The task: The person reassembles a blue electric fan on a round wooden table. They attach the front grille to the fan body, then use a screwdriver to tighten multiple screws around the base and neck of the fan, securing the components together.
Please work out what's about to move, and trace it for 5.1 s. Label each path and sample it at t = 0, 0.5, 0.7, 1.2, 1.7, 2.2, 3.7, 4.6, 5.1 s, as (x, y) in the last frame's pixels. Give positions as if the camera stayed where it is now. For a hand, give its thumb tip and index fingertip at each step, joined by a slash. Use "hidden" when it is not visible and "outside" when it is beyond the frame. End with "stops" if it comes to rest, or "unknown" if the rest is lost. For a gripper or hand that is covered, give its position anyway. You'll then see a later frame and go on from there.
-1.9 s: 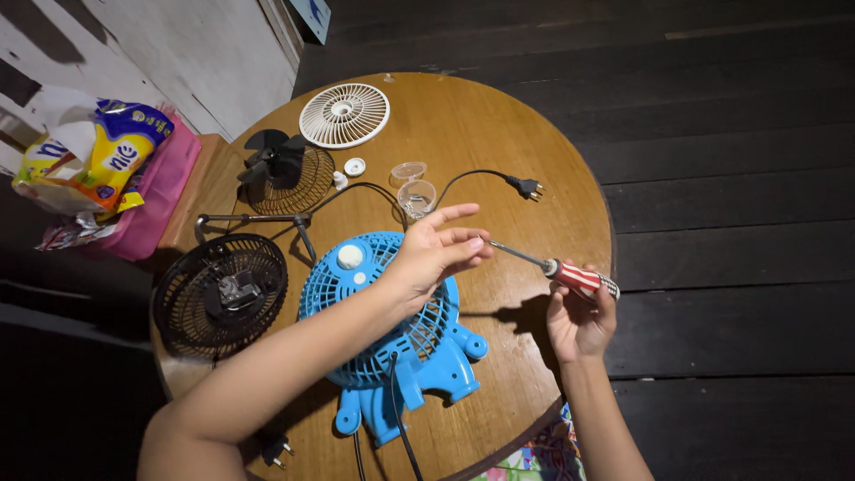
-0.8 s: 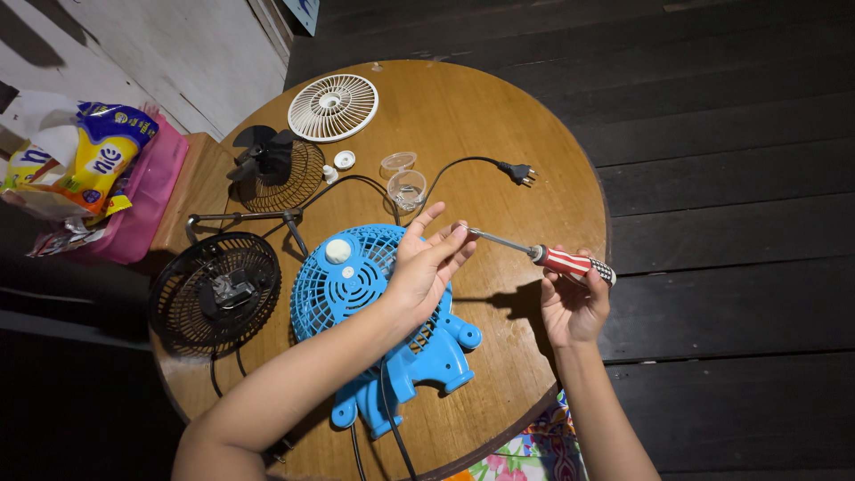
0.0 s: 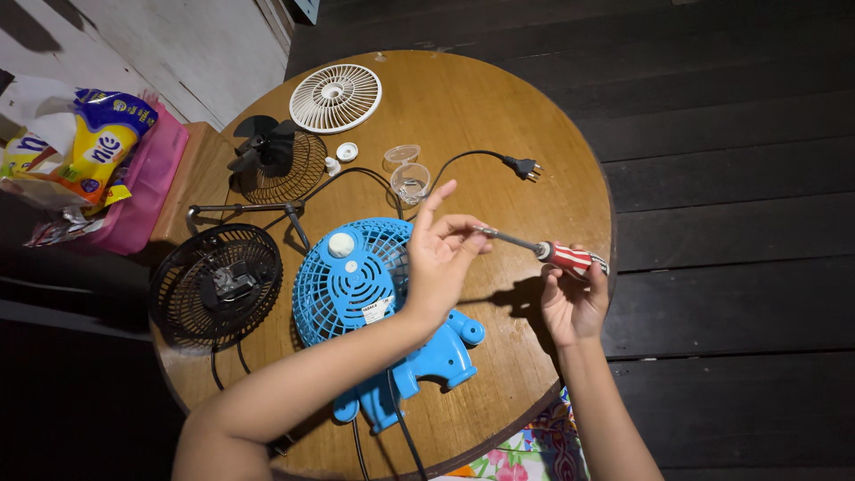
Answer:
screwdriver with stars-and-stripes handle: (558, 254) (605, 279) (617, 291) (526, 302) (502, 298) (470, 296) (472, 294) (441, 310) (468, 307)
small silver screw: (484, 230) (522, 283) (511, 324) (450, 313) (442, 311) (425, 301) hidden hidden hidden
left hand: (479, 236)/(451, 185) (373, 290)/(353, 233) (270, 342)/(239, 317) (331, 418)/(309, 399) (321, 414)/(301, 395) (318, 411)/(303, 392) (321, 409)/(313, 390) (325, 411)/(321, 394) (328, 410)/(323, 393)
right hand: (599, 263)/(575, 248) (653, 275)/(646, 249) (662, 273)/(684, 239) (528, 304)/(577, 258) (508, 299)/(542, 251) (471, 307)/(499, 257) (474, 302)/(485, 264) (447, 321)/(432, 280) (473, 323)/(468, 269)

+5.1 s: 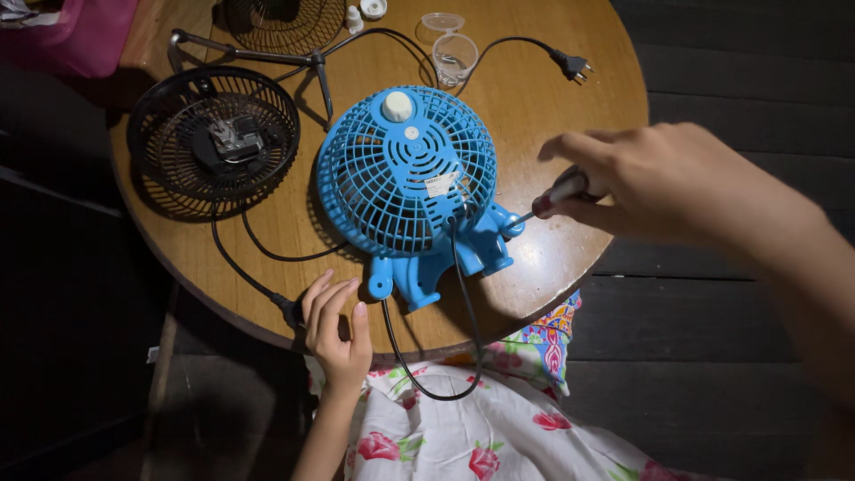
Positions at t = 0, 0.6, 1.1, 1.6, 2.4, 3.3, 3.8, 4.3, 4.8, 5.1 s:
screwdriver with stars-and-stripes handle: (557, 196) (563, 189) (555, 198) (554, 201) (558, 196) (575, 186) (655, 104) (585, 138) (569, 141) (563, 139)
left hand: (360, 301)/(355, 283) (360, 301)/(355, 284) (361, 302)/(356, 285) (359, 302)/(357, 286) (362, 303)/(359, 286) (360, 302)/(359, 286) (359, 306)/(357, 290) (355, 188)/(350, 172) (447, 57)/outside (449, 66)/outside
right hand: (567, 212)/(561, 154) (566, 213)/(546, 145) (580, 214)/(551, 172) (590, 218)/(568, 176) (577, 211)/(562, 171) (560, 206)/(588, 166) (714, 81)/(717, 83) (615, 142)/(589, 136) (606, 145)/(589, 145) (601, 142)/(583, 142)

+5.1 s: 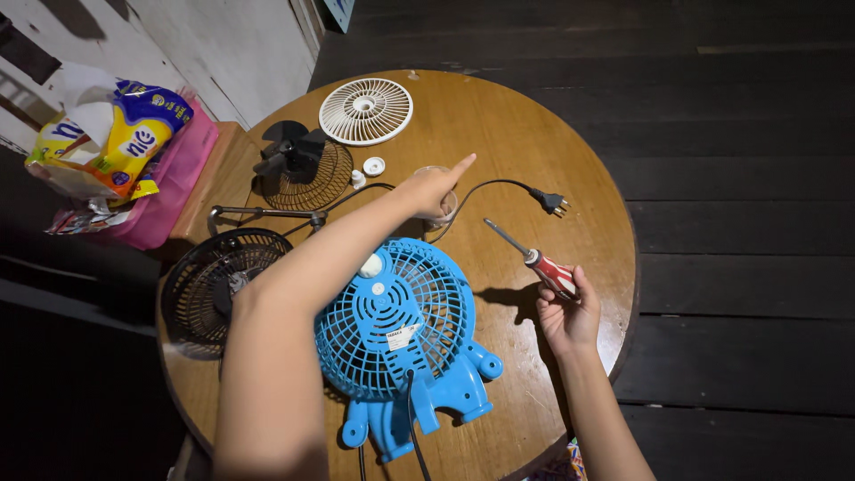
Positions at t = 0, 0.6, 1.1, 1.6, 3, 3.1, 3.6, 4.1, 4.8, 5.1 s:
small silver screw: hidden hidden (466, 218) (460, 218) (448, 229) (452, 228) (455, 223) (454, 230) (449, 217) (448, 217)
left hand: (441, 206)/(472, 154) (450, 197)/(468, 149) (455, 218)/(454, 185) (447, 215)/(440, 188) (441, 229)/(439, 191) (444, 229)/(435, 187) (447, 225)/(433, 183) (445, 230)/(434, 189) stops
right hand: (581, 270)/(564, 270) (580, 270)/(565, 269) (587, 272)/(576, 267) (578, 278)/(575, 269) (561, 294)/(572, 281) (564, 291)/(570, 276) stops

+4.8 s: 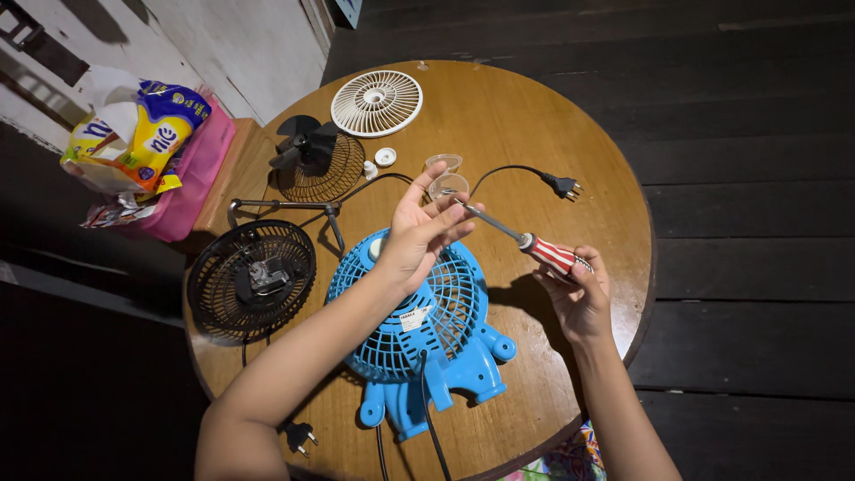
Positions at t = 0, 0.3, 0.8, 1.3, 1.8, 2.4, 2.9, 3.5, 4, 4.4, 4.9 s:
screwdriver with stars-and-stripes handle: (540, 249) (539, 249) (540, 248) (540, 250) (586, 240) (566, 357) (435, 367) (394, 375) (378, 392) (353, 417) (371, 397)
small silver screw: (457, 199) (456, 200) (458, 204) (457, 205) (545, 184) (423, 422) (377, 390) (353, 391) hidden hidden hidden
left hand: (456, 212)/(443, 168) (455, 211)/(446, 173) (457, 212)/(444, 174) (459, 212)/(441, 173) (372, 308)/(328, 241) (408, 430)/(371, 394) (418, 418)/(354, 364) (415, 413)/(359, 365) (415, 416)/(362, 364) (411, 415)/(360, 365) (414, 416)/(368, 359)
right hand: (578, 267)/(577, 253) (577, 266)/(577, 254) (579, 266)/(581, 254) (577, 271)/(581, 258) (614, 270)/(611, 246) (610, 352)/(635, 293) (446, 377)/(456, 322) (404, 383)/(400, 344) (389, 416)/(371, 369) (377, 452)/(337, 402) (368, 402)/(399, 369)

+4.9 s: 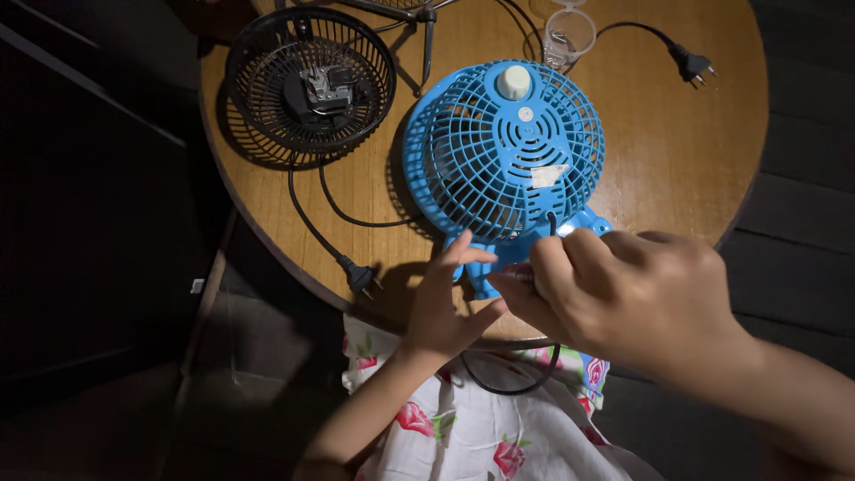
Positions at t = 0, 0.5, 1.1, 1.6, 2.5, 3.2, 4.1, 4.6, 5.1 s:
screwdriver with stars-and-stripes handle: (518, 277) (535, 273) (531, 265) (527, 271) (528, 277) (518, 279) (562, 267) (751, 178) (733, 173)
left hand: (508, 303)/(467, 233) (504, 289)/(502, 259) (500, 285)/(496, 215) (508, 288)/(499, 221) (501, 279)/(498, 231) (493, 279)/(495, 229) (500, 299)/(478, 228) (495, 302)/(478, 241) (494, 204)/(514, 197)
right hand: (513, 282)/(568, 249) (548, 312)/(561, 254) (533, 294)/(570, 261) (551, 302)/(551, 246) (528, 313)/(558, 255) (518, 323)/(516, 231) (553, 271)/(579, 229) (841, 181)/(798, 186) (736, 189)/(719, 174)

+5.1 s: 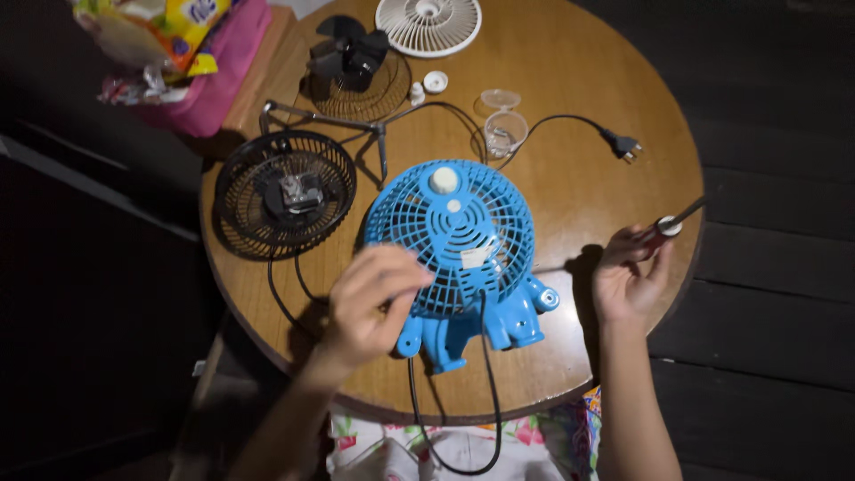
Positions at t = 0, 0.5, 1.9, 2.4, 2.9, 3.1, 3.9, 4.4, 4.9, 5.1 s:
screwdriver with stars-and-stripes handle: (664, 230) (634, 238) (618, 233) (618, 234) (620, 236) (619, 233) stops
left hand: (409, 283)/(418, 278) (510, 129)/(546, 84) (500, 142)/(512, 132) (499, 139)/(509, 132) (495, 141)/(511, 129) (498, 129)/(507, 125) (493, 141)/(505, 129) stops
right hand: (671, 244)/(651, 232) (657, 249)/(640, 236) (646, 246)/(626, 233) stops

